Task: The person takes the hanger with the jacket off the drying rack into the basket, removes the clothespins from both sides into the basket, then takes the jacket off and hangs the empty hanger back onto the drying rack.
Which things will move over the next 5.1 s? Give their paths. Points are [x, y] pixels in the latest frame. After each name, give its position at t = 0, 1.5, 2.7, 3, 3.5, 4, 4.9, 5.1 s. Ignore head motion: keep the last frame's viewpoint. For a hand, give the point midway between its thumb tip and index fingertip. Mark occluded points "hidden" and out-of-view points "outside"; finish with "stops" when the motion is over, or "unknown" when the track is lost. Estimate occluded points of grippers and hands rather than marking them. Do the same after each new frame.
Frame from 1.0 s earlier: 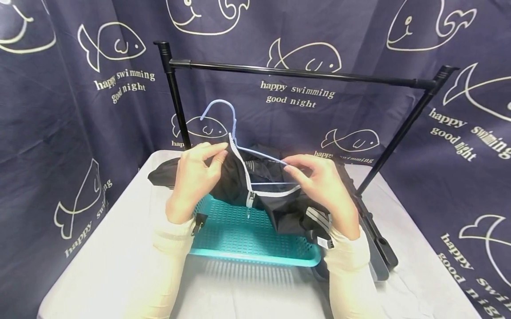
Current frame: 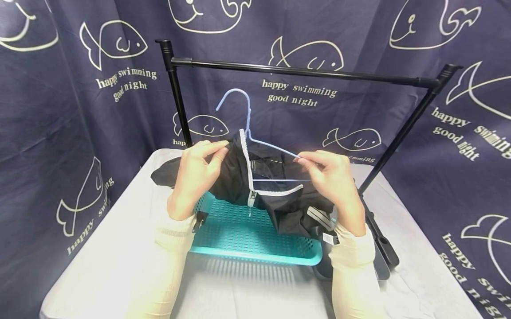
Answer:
light blue clothes hanger: [252, 146] [275, 149] [328, 142] [341, 137] [339, 136] [328, 139] stops
black jacket with white stripes: [258, 186] [257, 183] [253, 182] [259, 185] [260, 194] [256, 196] stops
left hand: [231, 146] [227, 151] [203, 145] [219, 150] [256, 193] [250, 222] [184, 112] [177, 106]
right hand: [304, 159] [335, 153] [385, 156] [396, 155] [389, 155] [382, 156] stops

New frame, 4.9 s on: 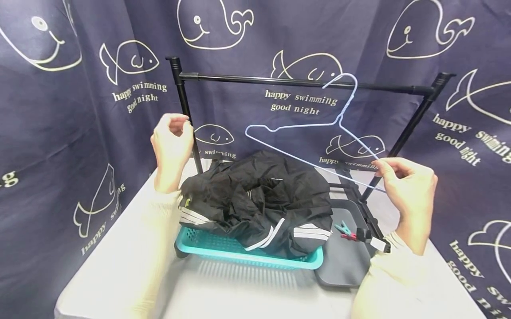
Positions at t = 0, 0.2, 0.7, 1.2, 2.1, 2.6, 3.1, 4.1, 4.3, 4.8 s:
light blue clothes hanger: [331, 144] [327, 144] [319, 145] [314, 146] [308, 135] [310, 132] [311, 127] [308, 118] [307, 118] [303, 125]
left hand: [190, 120] [184, 115] [194, 122] [200, 129] stops
right hand: [383, 160] [381, 160] [371, 161] [366, 161] [363, 149] [365, 144] [365, 138] [361, 128] [360, 127] [358, 133]

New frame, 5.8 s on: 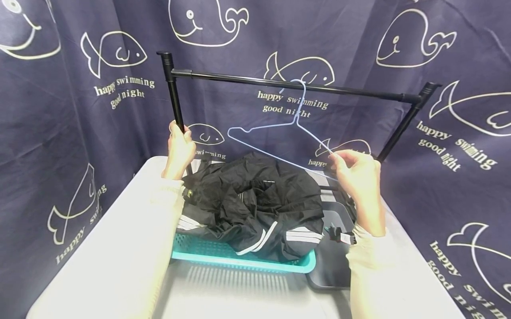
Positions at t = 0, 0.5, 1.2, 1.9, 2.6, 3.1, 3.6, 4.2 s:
left hand: [189, 128] [189, 128] [189, 128] [186, 128] [234, 146] [243, 168] [238, 178] [238, 168]
right hand: [339, 155] [334, 158] [330, 161] [348, 153] [286, 179] [288, 175] [291, 183] [294, 174]

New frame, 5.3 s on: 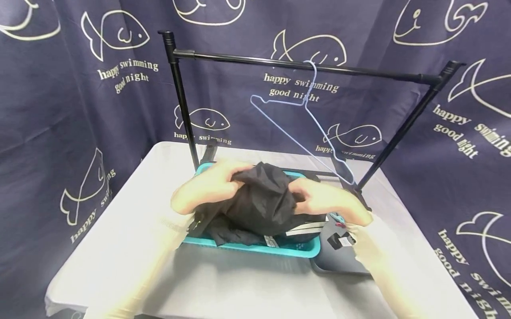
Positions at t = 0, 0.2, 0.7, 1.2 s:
left hand: [251, 181] [248, 192] [242, 206] [217, 199]
right hand: [290, 209] [287, 206] [290, 209] [309, 209]

